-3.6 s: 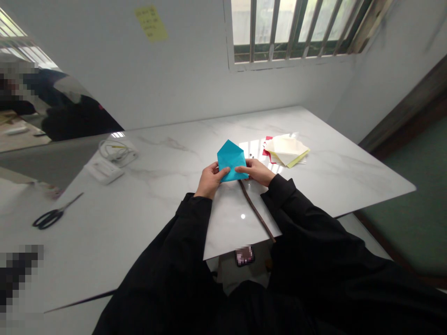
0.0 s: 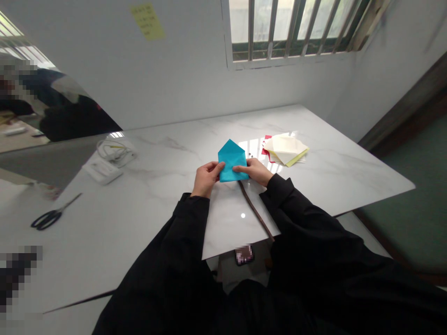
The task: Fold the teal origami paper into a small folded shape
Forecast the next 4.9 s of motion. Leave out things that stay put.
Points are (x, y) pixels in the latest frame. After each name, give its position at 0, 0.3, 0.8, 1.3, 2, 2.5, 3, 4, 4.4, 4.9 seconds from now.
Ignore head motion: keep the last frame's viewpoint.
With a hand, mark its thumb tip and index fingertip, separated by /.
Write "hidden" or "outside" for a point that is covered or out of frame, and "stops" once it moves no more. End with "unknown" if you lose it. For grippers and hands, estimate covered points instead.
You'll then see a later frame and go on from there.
teal origami paper: (233, 162) (237, 156) (239, 154) (239, 155) (233, 161) (229, 165) (228, 168) (229, 174) stops
left hand: (227, 162)/(224, 167) (229, 163)/(225, 165) (228, 162)/(222, 159) (231, 166)/(223, 163) (233, 167)/(229, 164) (230, 170)/(221, 160) (227, 173)/(226, 165) (228, 172)/(224, 162) (228, 171)/(218, 155) (231, 170)/(224, 160)
right hand: (232, 169)/(233, 169) (235, 164)/(236, 164) (237, 161)/(239, 162) (237, 160)/(241, 163) (229, 167)/(234, 169) (236, 158)/(239, 159) (236, 163)/(238, 160) (235, 162)/(235, 165) (236, 168)/(234, 160) (233, 170)/(231, 169)

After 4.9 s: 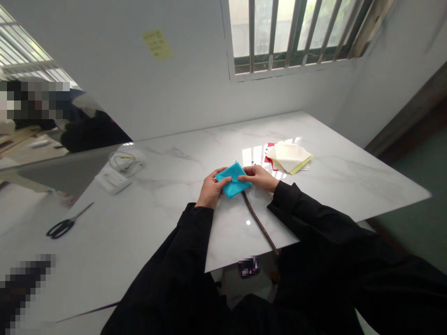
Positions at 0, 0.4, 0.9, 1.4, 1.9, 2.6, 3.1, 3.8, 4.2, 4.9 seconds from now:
teal origami paper: (234, 180) (234, 180) (234, 179) (235, 179) (236, 178) (235, 178) (236, 178) (237, 177) (236, 179) (217, 171)
left hand: (234, 179)/(228, 169) (234, 176)/(231, 170) (235, 178)/(230, 170) (235, 176)/(231, 172) (236, 175)/(232, 172) (237, 177)/(233, 174) (238, 177)/(235, 173) (238, 177)/(236, 176) (238, 178)/(236, 177) (219, 169)/(214, 170)
right hand: (236, 179)/(235, 178) (237, 180)/(234, 177) (237, 180)/(235, 178) (237, 178)/(235, 177) (238, 177)/(238, 178) (237, 177)/(237, 179) (236, 177)/(241, 181) (236, 177)/(242, 181) (236, 179)/(242, 183) (258, 160)/(255, 159)

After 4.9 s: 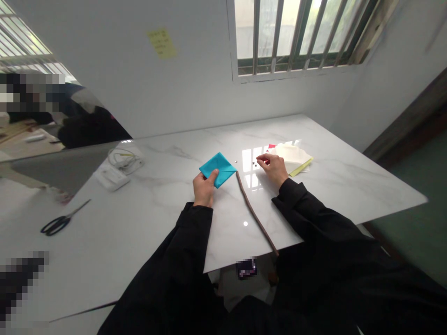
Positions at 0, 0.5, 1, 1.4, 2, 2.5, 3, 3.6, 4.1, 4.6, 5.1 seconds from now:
teal origami paper: (218, 170) (218, 170) (227, 173) (229, 175) (234, 177) stops
tiny dark pin: (256, 165) (256, 166) (251, 167) (247, 169) (239, 176) stops
left hand: (220, 169)/(215, 170) (220, 168)/(215, 170) (229, 172)/(224, 173) (231, 174)/(227, 175) (236, 176)/(233, 176) stops

